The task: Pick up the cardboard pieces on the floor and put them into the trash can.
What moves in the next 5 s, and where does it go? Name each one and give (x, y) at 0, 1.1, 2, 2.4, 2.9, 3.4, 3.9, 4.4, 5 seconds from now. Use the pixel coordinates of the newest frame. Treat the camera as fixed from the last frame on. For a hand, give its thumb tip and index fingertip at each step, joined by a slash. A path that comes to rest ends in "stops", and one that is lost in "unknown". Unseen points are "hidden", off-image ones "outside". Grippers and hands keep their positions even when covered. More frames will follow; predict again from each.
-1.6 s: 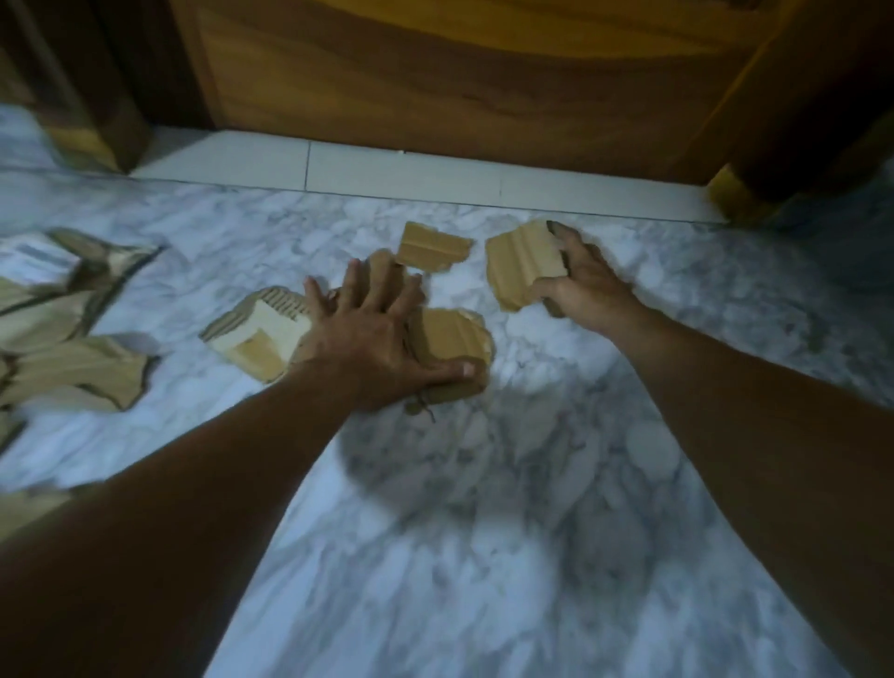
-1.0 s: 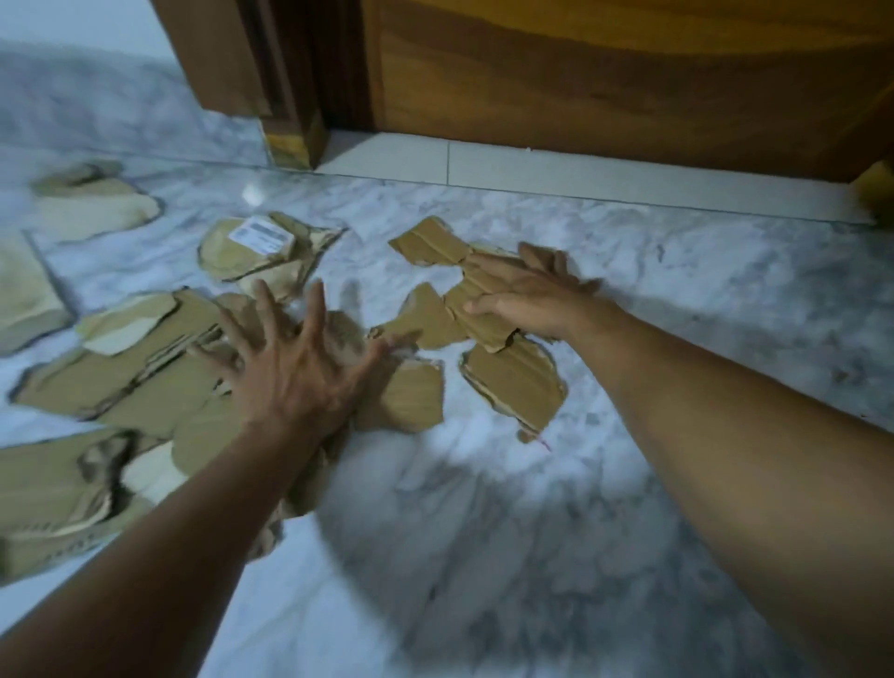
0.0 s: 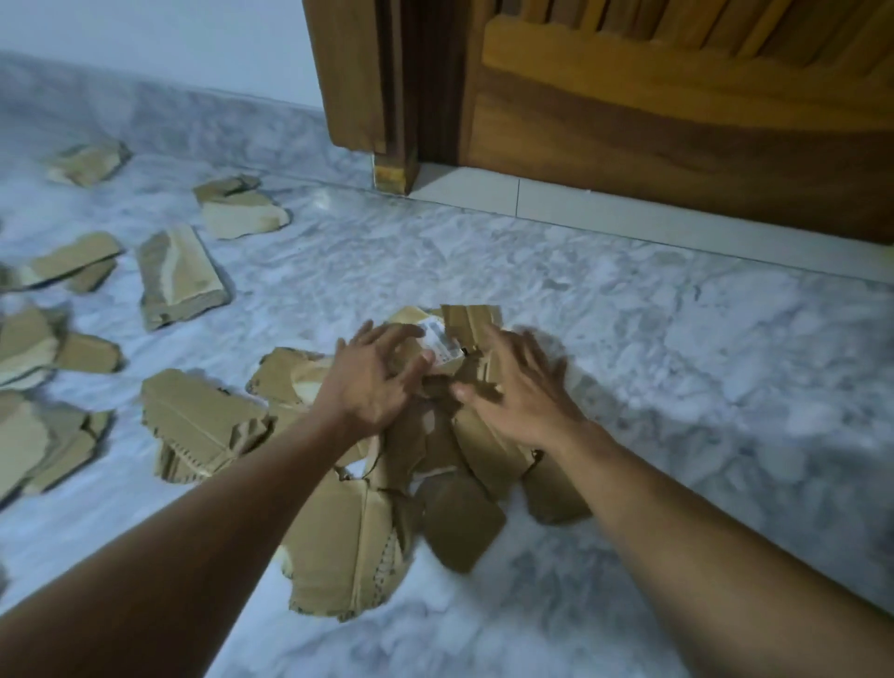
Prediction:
bunch of torn cardboard pieces: (412, 454) (390, 518) (522, 501) outside hidden hidden hidden hidden hidden
cardboard scraps with white label: (433, 343) (394, 347) (394, 347) (394, 347) (394, 347) (394, 347) (394, 347) (419, 374) (429, 443)
left hand: (426, 349)/(416, 332) (371, 515)/(256, 445) (537, 429)/(491, 392) unknown
right hand: (453, 384)/(484, 320) (416, 386)/(473, 359) (594, 413)/(613, 417) unknown

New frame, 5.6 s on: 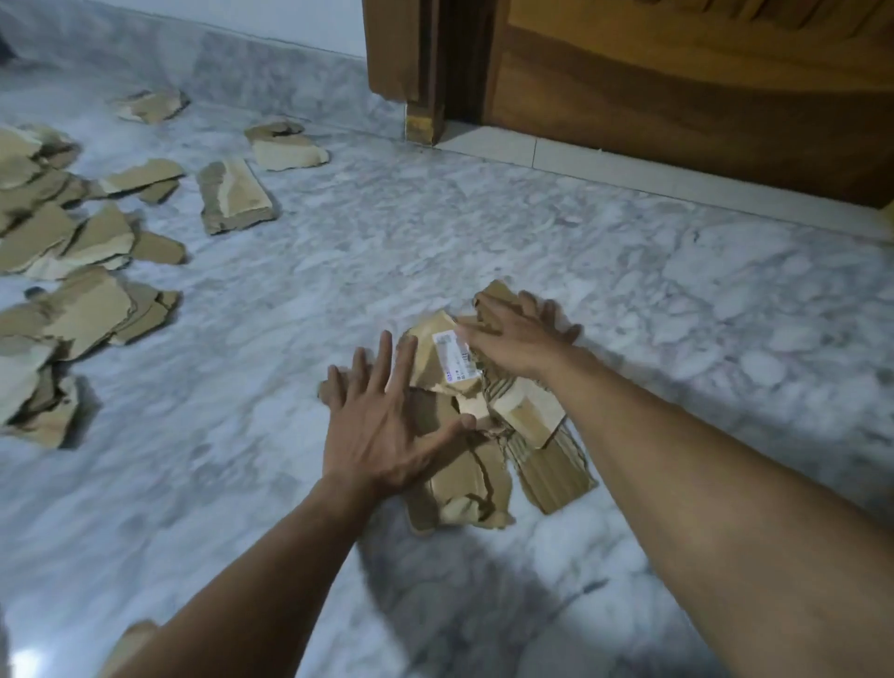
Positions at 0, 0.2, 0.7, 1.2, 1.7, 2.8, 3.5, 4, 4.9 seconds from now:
cardboard scraps with white label: (468, 405) (484, 439) (523, 493) (513, 502) (517, 507) (648, 525) hidden outside hidden
left hand: (466, 410)/(409, 330) (510, 443)/(436, 358) (509, 455)/(480, 393) (554, 605)/(469, 446) (529, 586)/(475, 433) (660, 610)/(635, 530) unknown
right hand: (453, 325)/(473, 295) (479, 377)/(483, 353) (529, 419)/(600, 396) (489, 480)/(549, 417) (489, 502)/(520, 480) (636, 513)/(696, 508) unknown

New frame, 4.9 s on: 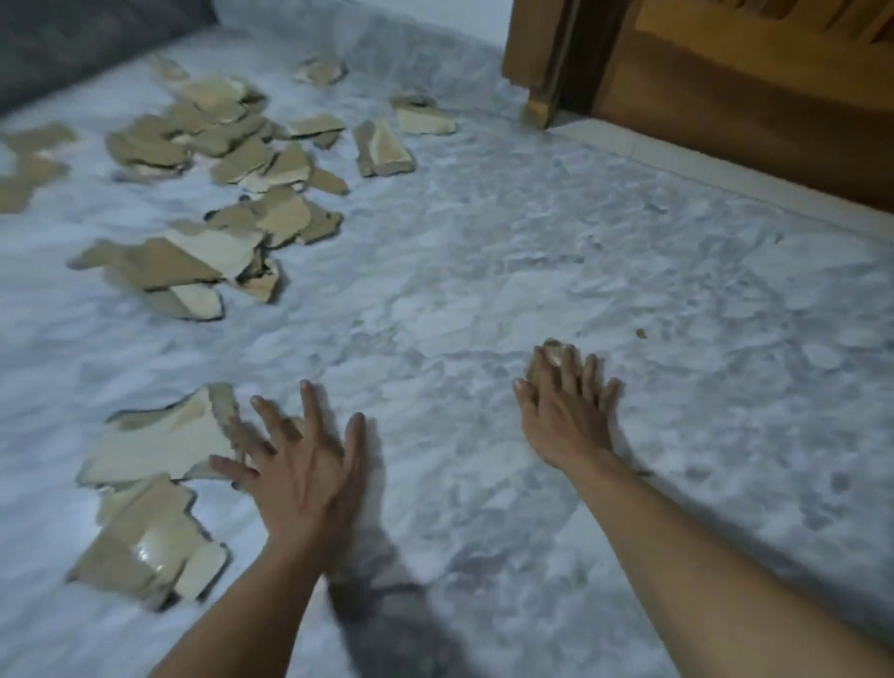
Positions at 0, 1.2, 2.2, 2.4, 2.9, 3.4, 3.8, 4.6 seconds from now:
bunch of brown and cream cardboard pieces: (196, 266) (199, 279) (289, 281) (313, 301) (365, 344) (389, 359) (455, 340) outside
left hand: (361, 413)/(303, 378) (167, 311)/(105, 320) (233, 249)/(183, 261) (257, 271)/(200, 278) (309, 306)/(244, 316) (332, 317)/(287, 349) (414, 282)/(371, 317) outside
right hand: (522, 377)/(542, 344) (197, 286)/(232, 245) (256, 284)/(294, 231) (270, 305)/(304, 247) (334, 331)/(387, 261) (363, 339)/(405, 316) (466, 316)/(492, 303) unknown

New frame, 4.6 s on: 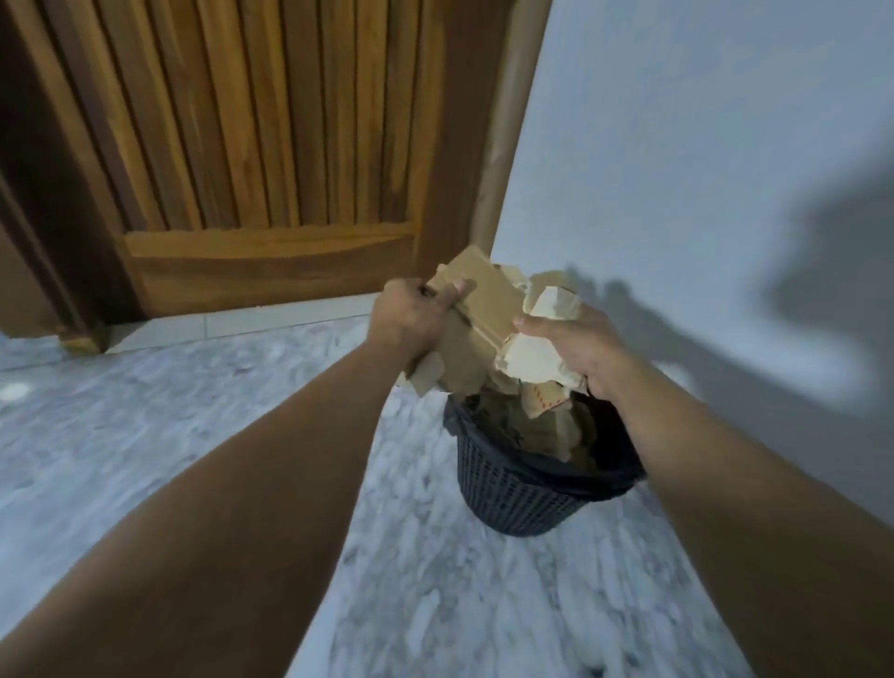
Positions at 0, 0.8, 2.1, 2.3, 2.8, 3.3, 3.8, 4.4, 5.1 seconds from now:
black mesh trash can: (538, 454) (544, 432) (68, 449) (61, 451) (81, 446) stops
bunch of brown and cream cardboard pieces: (496, 328) (50, 408) (50, 408) (50, 408) (50, 408) (50, 408) hidden hidden hidden
left hand: (472, 274)/(450, 300) (459, 395)/(460, 356) outside outside outside outside unknown
right hand: (516, 318)/(539, 314) (637, 438)/(629, 402) (138, 363)/(153, 349) (154, 380)/(173, 388) outside outside outside outside outside

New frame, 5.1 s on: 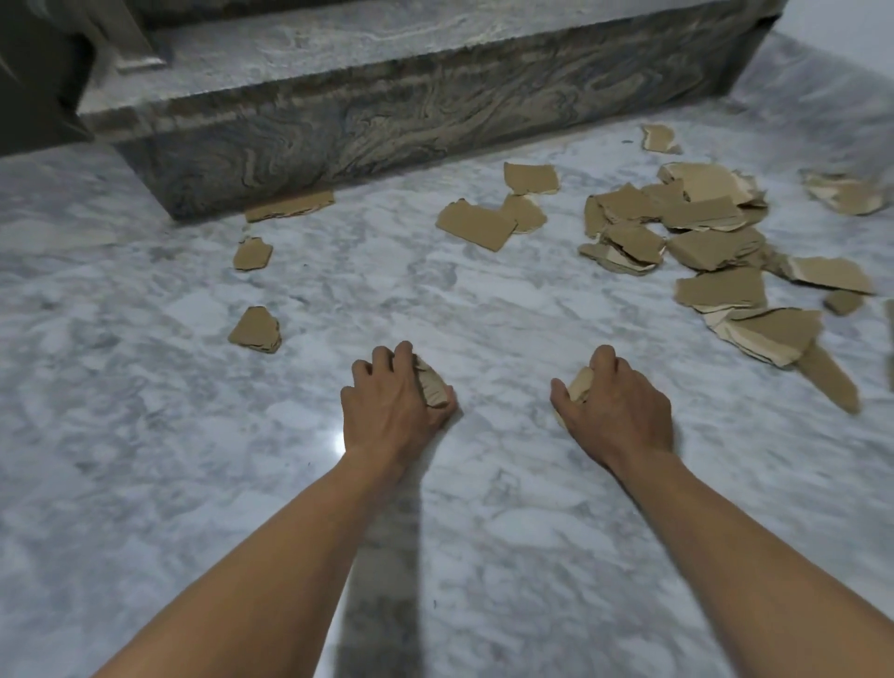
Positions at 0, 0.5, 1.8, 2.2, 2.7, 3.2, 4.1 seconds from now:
small handful of brown cardboard scraps: (416, 389) (554, 387) hidden hidden hidden hidden hidden
small handful of tan cardboard scraps: (590, 391) (760, 429) hidden hidden hidden hidden hidden
handful of torn cardboard scraps: (256, 330) (256, 330) (256, 330) (256, 330) (256, 330) (281, 352) (291, 221)
stack of flat cardboard pieces: (481, 222) (481, 222) (481, 222) (481, 222) (481, 222) (481, 222) (487, 192)
left hand: (449, 390)/(406, 359) (570, 395)/(541, 370) unknown
right hand: (557, 379)/(599, 367) (736, 381)/(769, 380) unknown

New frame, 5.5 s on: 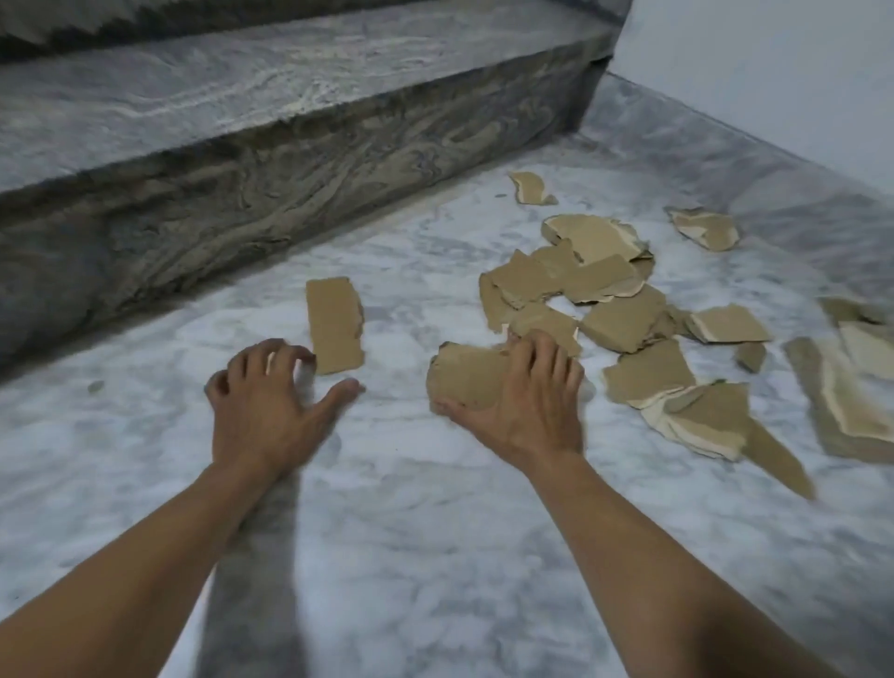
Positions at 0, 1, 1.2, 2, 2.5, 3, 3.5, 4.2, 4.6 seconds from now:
handful of torn cardboard scraps: (286, 370) (565, 349) (554, 343) (557, 405) (562, 428) outside hidden hidden hidden
stack of flat cardboard pieces: (489, 375) (652, 395) (648, 393) (683, 496) (691, 509) outside hidden outside outside
left hand: (356, 377)/(308, 356) (574, 385)/(522, 340) (582, 344)/(496, 320) (599, 429)/(537, 372) (590, 433)/(534, 388) outside unknown
right hand: (437, 399)/(514, 361) (620, 392)/(690, 390) (622, 395)/(694, 390) (651, 477)/(741, 484) (661, 488)/(750, 485) outside unknown

